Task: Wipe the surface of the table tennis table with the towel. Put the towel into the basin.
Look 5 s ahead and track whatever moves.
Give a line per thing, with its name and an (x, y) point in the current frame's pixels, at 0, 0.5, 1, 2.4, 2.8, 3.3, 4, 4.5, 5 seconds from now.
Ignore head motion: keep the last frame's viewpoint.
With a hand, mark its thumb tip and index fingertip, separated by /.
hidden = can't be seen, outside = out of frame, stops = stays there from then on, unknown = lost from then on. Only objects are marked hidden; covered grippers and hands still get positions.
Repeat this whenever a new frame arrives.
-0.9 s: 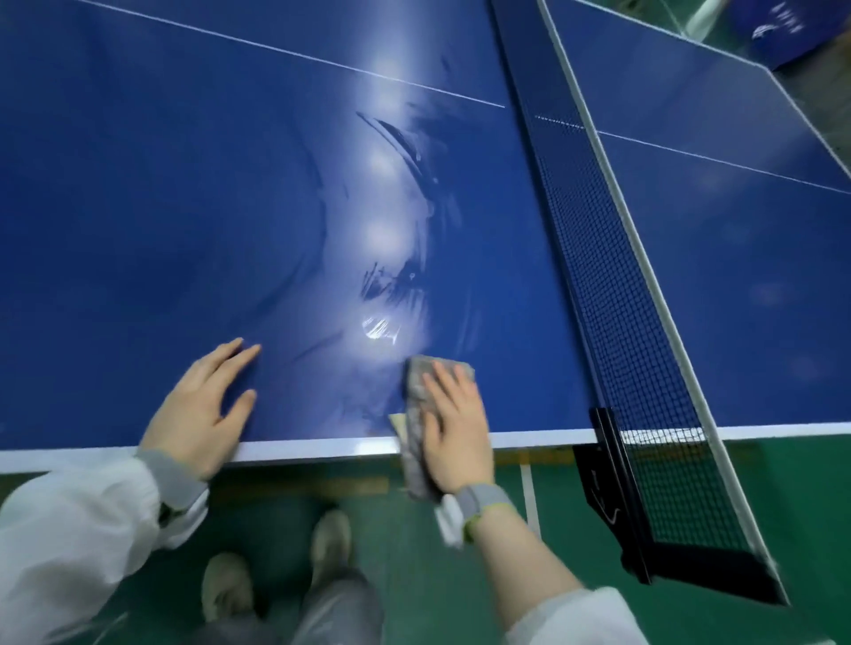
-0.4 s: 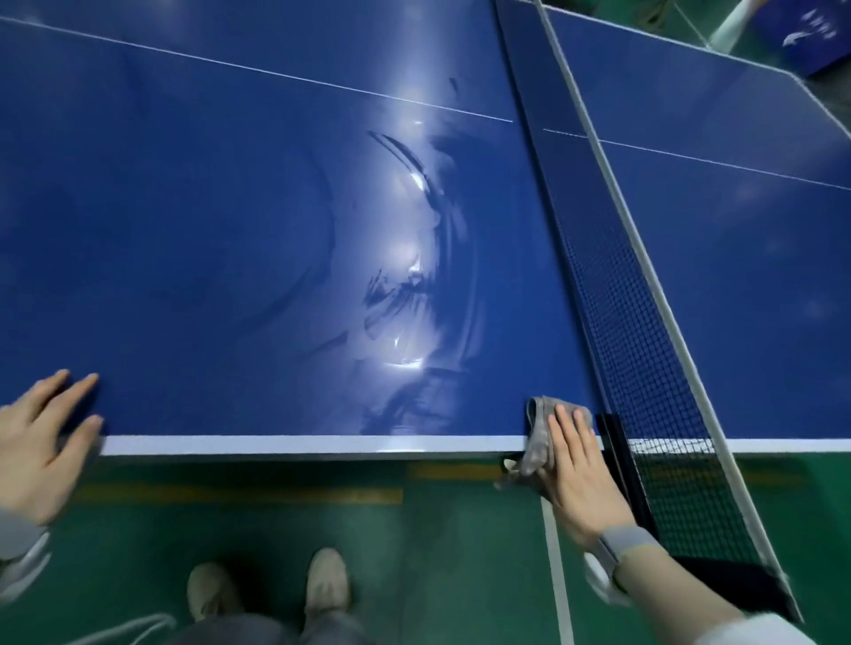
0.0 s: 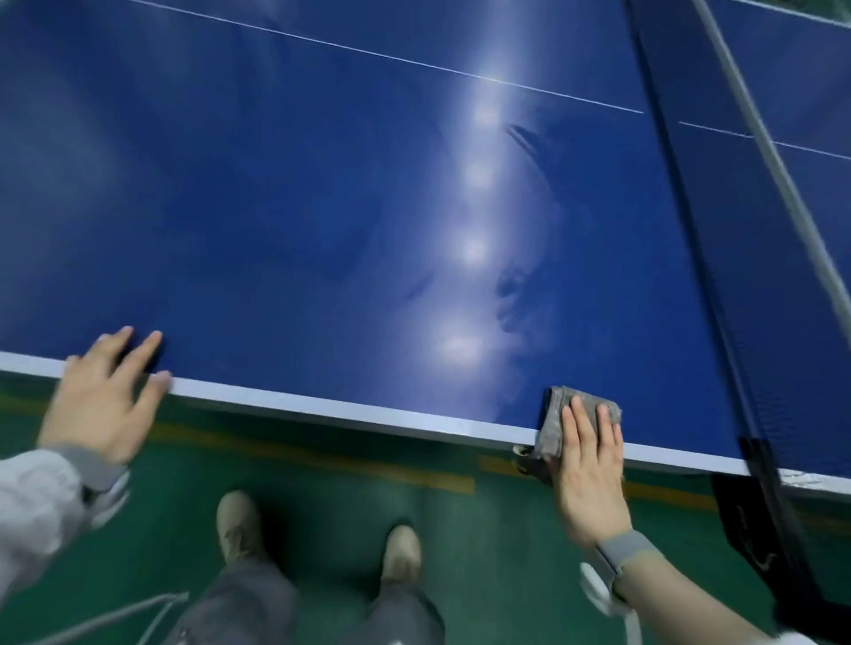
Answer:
gray towel: (572, 428) (163, 360) (231, 366) outside outside outside outside hidden hidden
left hand: (167, 372)/(156, 342) (29, 312)/(34, 276) outside outside outside outside outside unknown
right hand: (569, 469)/(574, 405) (195, 411)/(222, 354) (288, 424)/(275, 359) outside (0, 404)/(1, 325) outside outside unknown

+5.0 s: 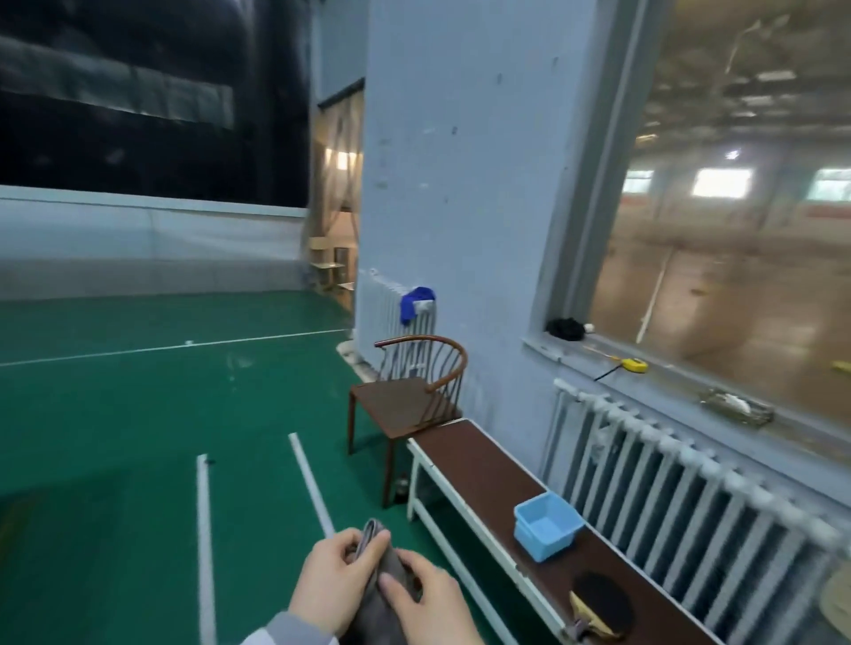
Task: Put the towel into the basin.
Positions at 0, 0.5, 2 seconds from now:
gray towel: (378, 585) (534, 448) (552, 437)
left hand: (389, 538)/(375, 568) (531, 457)/(529, 451) (602, 467)/(603, 466)
right hand: (376, 578)/(375, 554) (529, 463)/(533, 461) (593, 464)/(586, 461)

